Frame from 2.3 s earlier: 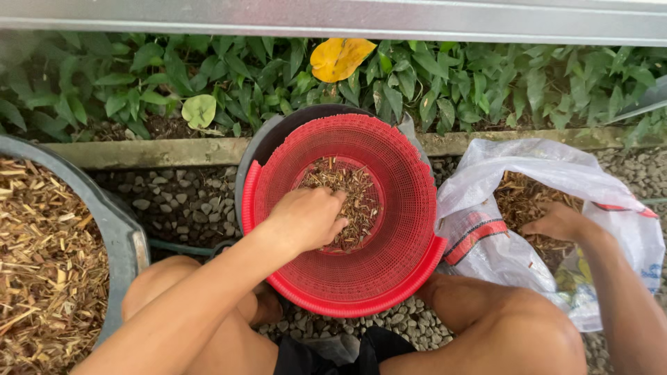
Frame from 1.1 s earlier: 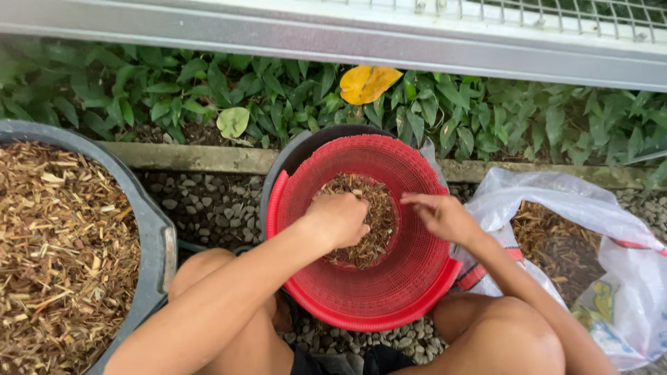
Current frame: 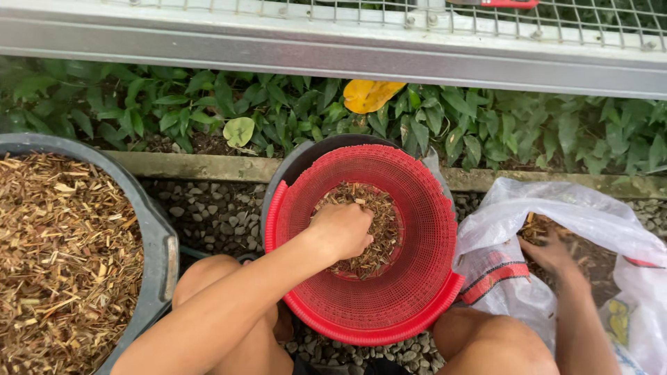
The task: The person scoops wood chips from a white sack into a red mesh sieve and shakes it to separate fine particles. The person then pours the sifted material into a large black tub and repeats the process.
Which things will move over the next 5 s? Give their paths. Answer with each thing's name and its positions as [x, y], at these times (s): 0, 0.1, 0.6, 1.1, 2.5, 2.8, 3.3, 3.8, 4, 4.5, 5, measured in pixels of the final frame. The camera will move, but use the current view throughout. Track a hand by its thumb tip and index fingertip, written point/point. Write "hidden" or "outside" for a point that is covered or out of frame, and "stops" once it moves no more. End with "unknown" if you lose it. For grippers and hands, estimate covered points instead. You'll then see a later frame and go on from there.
handful of wood chips: hidden hidden hidden hidden hidden [569, 267] [601, 245] [387, 200] hidden hidden hidden
left hand: [370, 240]/[359, 225] [370, 239]/[358, 225] [368, 239]/[359, 220] [368, 238]/[359, 218] [365, 238]/[360, 215] [368, 237]/[359, 215] [362, 238]/[353, 216] [358, 230]/[352, 213] [351, 228]/[346, 213] [354, 236]/[348, 216] [353, 230]/[347, 212]
right hand: [512, 239]/[549, 229] [508, 238]/[537, 243] [502, 250]/[529, 255] [501, 253]/[526, 259] [557, 251]/[573, 245] [551, 270]/[572, 257] [568, 257]/[565, 237] [403, 211]/[408, 178] [406, 181]/[398, 166] [364, 200]/[380, 184] [365, 237]/[370, 219]

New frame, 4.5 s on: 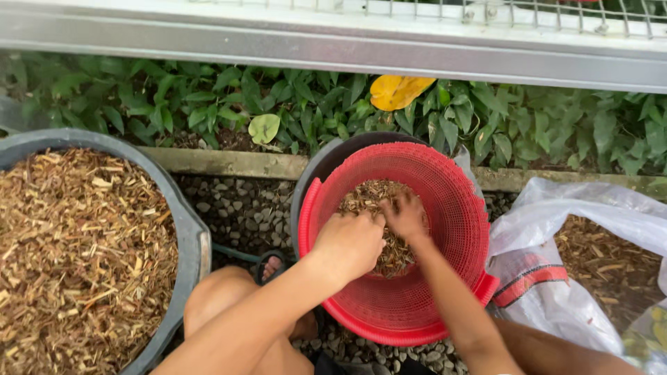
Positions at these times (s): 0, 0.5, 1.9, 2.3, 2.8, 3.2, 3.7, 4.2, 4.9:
red mesh sieve: [396, 243] [396, 243] [396, 243] [396, 243] [396, 243] [396, 243] [399, 250] [396, 253] [443, 282]
handful of wood chips: hidden hidden hidden [604, 268] [623, 261] [424, 226] hidden hidden hidden
left hand: [380, 243]/[373, 222] [379, 237]/[372, 218] [386, 238]/[375, 218] [383, 238]/[373, 216] [385, 239]/[376, 218] [384, 241]/[374, 219] [334, 218]/[325, 214] [304, 221]/[302, 222] [304, 273]/[304, 269]
right hand: [382, 202]/[398, 186] [384, 241]/[389, 222] [543, 278]/[544, 266] [580, 264]/[594, 247] [600, 261]/[600, 259] [480, 224]/[485, 207] [477, 211]/[472, 197] [492, 283]/[476, 283] [564, 281]/[550, 285]

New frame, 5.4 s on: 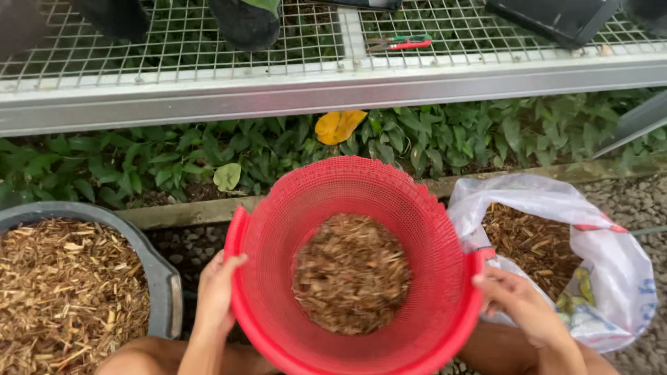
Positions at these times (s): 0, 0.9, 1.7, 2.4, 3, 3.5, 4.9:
red mesh sieve: [353, 266] [354, 265] [336, 273] [368, 250] [354, 246] [369, 244] [358, 240]
left hand: [255, 262]/[263, 252] [241, 277]/[239, 261] [231, 273]/[230, 260] [259, 269]/[258, 261] [246, 257]/[249, 255] [258, 263]/[263, 255] [241, 253]/[250, 238]
right hand: [483, 272]/[477, 275] [499, 257]/[490, 257] [483, 277]/[473, 268] [486, 251]/[482, 247] [462, 259]/[461, 251] [474, 255]/[474, 245] [464, 250]/[465, 240]

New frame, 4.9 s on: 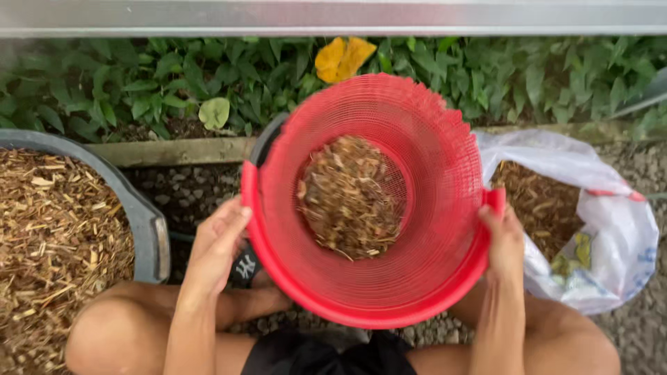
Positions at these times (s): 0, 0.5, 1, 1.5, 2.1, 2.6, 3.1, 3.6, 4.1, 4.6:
red mesh sieve: [368, 201] [360, 210] [364, 201] [361, 204] [362, 208] [365, 199] [357, 198] [345, 214] [359, 197] [390, 199]
left hand: [240, 205]/[249, 190] [226, 201]/[236, 184] [232, 211]/[247, 205] [241, 212]/[260, 212] [248, 201]/[268, 200] [241, 210]/[264, 216] [244, 192]/[256, 204] [253, 205]/[254, 191] [251, 185]/[254, 175] [258, 187]/[263, 177]
right hand: [474, 219]/[475, 208] [474, 219]/[469, 217] [485, 237]/[469, 250] [486, 235]/[465, 230] [482, 233]/[461, 244] [491, 240]/[471, 238] [466, 215]/[472, 214] [475, 226]/[473, 230] [484, 209]/[476, 214] [514, 199]/[500, 197]

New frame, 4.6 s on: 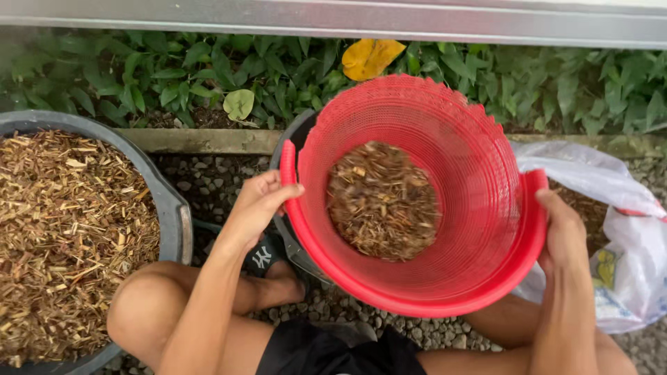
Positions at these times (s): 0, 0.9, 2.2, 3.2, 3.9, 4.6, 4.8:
red mesh sieve: [411, 197] [392, 200] [370, 190] [380, 199] [376, 194] [371, 215] [380, 203]
left hand: [281, 177]/[286, 168] [269, 172]/[271, 166] [271, 169]/[274, 164] [266, 186]/[290, 187] [264, 189]/[286, 201] [268, 194]/[288, 203] [259, 197]/[277, 194]
right hand: [538, 205]/[524, 202] [518, 205]/[505, 211] [488, 208]/[482, 208] [489, 228]/[476, 226] [493, 231]/[473, 226] [483, 231]/[462, 223] [502, 240]/[490, 224]

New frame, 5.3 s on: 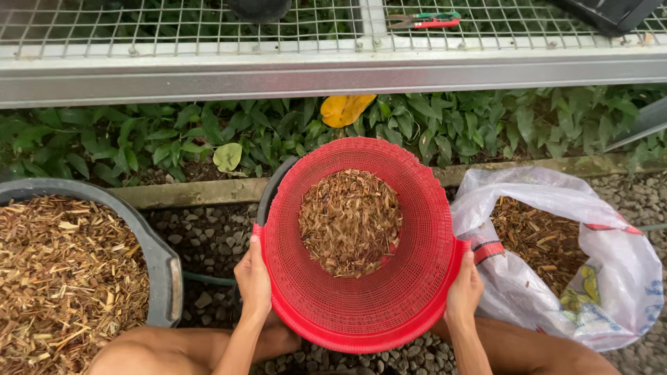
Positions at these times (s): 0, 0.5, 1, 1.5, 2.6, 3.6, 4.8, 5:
red mesh sieve: [359, 245] [358, 251] [358, 245] [362, 245] [374, 252] [369, 276] [374, 249] [375, 266]
left hand: [253, 241]/[272, 241] [255, 242]/[274, 242] [244, 244]/[253, 234] [233, 265]/[258, 265] [239, 274]/[257, 259] [248, 267]/[269, 278] [236, 241]/[256, 250] [240, 245]/[261, 256]
right hand: [472, 257]/[451, 250] [468, 257]/[449, 251] [477, 258]/[462, 247] [499, 276]/[476, 260] [513, 288]/[486, 266] [490, 275]/[480, 269] [534, 249]/[511, 255] [529, 273]/[507, 271]

